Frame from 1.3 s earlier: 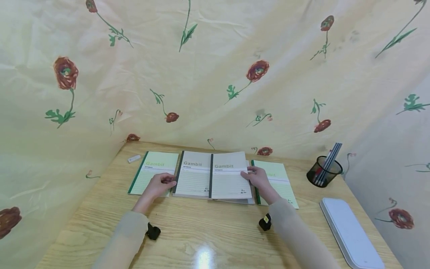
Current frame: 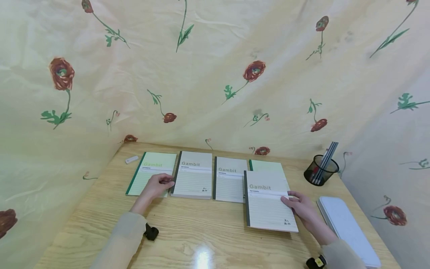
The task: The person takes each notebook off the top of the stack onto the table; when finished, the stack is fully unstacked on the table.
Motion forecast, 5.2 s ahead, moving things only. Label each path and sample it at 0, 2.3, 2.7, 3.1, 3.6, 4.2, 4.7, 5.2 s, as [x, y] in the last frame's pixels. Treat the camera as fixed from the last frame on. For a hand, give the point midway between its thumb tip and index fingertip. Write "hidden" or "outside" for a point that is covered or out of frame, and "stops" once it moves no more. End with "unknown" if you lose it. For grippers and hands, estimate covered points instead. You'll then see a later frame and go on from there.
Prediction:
gray Gambit notebook: [269, 200] hidden hidden [288, 241] stops

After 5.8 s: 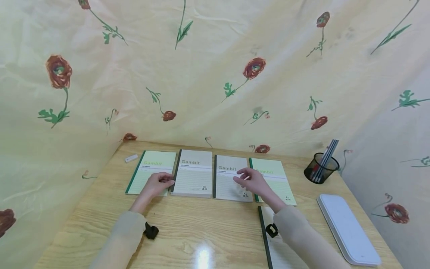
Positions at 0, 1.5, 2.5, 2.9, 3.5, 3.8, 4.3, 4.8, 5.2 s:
gray Gambit notebook: [193, 173] [193, 173] [193, 173] [193, 173] [195, 172] [196, 173] [200, 174] [206, 176] [215, 179]
right hand: [243, 176] [215, 171] [215, 172] [215, 171] [217, 173] [219, 173] [223, 172] [229, 172] [237, 175]

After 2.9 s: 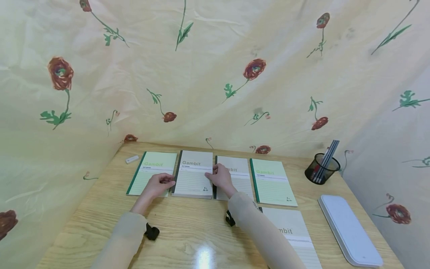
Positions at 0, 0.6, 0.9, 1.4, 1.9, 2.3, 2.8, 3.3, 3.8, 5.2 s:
gray Gambit notebook: [194, 173] [195, 173] [197, 174] [201, 175] [207, 177] [216, 179] [224, 183] [235, 190] [241, 210] [240, 237]
right hand: [216, 172] [217, 173] [219, 174] [223, 172] [229, 173] [238, 176] [247, 179] [257, 186] [264, 205] [264, 235]

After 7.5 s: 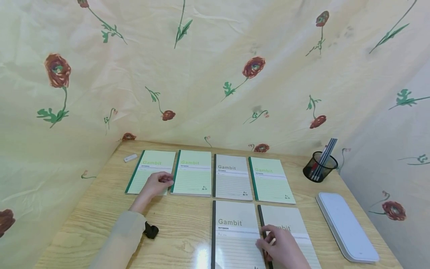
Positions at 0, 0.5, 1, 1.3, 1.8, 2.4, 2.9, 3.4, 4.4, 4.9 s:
left hand: [180, 180] [180, 180] [180, 178] [180, 177] [182, 178] [182, 167] [186, 164] stops
right hand: [265, 237] [261, 225] [247, 210] [237, 204] [226, 197] [217, 187] stops

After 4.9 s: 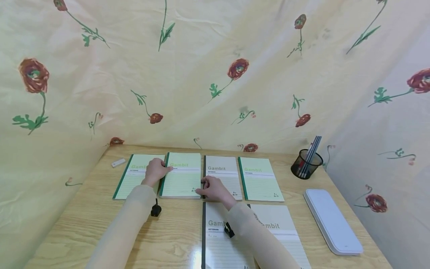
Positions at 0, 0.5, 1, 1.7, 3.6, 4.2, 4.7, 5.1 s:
green Gambit notebook: [181, 175] [179, 173] [173, 174] [151, 178] hidden [119, 236] stops
left hand: [176, 170] [172, 164] [167, 164] [143, 165] unknown

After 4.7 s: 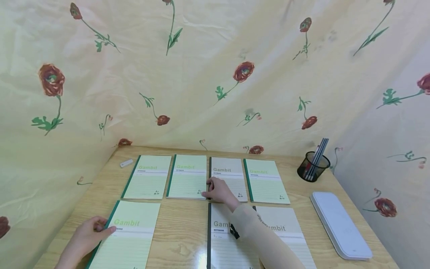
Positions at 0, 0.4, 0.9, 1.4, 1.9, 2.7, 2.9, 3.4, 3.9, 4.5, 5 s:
left hand: [120, 225] [120, 226] [119, 228] [118, 215] [142, 189] [178, 175] [180, 177] [182, 177] [183, 176] [182, 176] [179, 174]

